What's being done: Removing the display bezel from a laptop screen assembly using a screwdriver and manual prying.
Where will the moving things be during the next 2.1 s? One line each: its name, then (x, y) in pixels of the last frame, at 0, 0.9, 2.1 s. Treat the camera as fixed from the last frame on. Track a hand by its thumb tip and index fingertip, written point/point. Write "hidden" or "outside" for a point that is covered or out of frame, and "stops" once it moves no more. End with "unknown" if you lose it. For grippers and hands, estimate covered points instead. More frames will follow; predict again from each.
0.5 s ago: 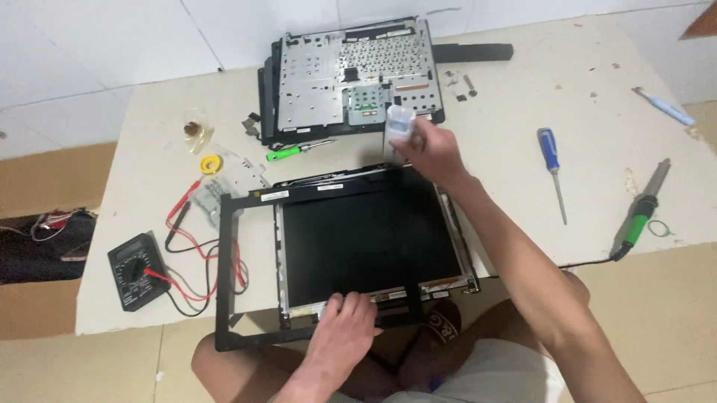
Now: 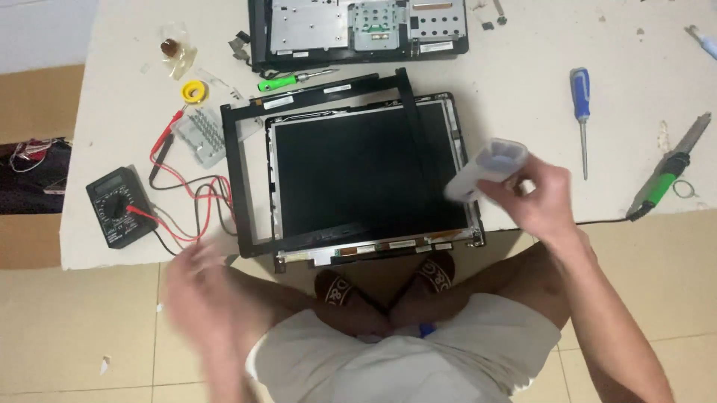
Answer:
black plastic display bezel: (329, 165) (331, 167) (338, 207)
translucent plastic case: (486, 170) (350, 216) (428, 69)
left hand: (214, 252)/(199, 245) (248, 242)/(248, 252) (262, 299)/(264, 301)
right hand: (467, 176)/(493, 181) (348, 234)/(352, 219) (419, 75)/(440, 66)

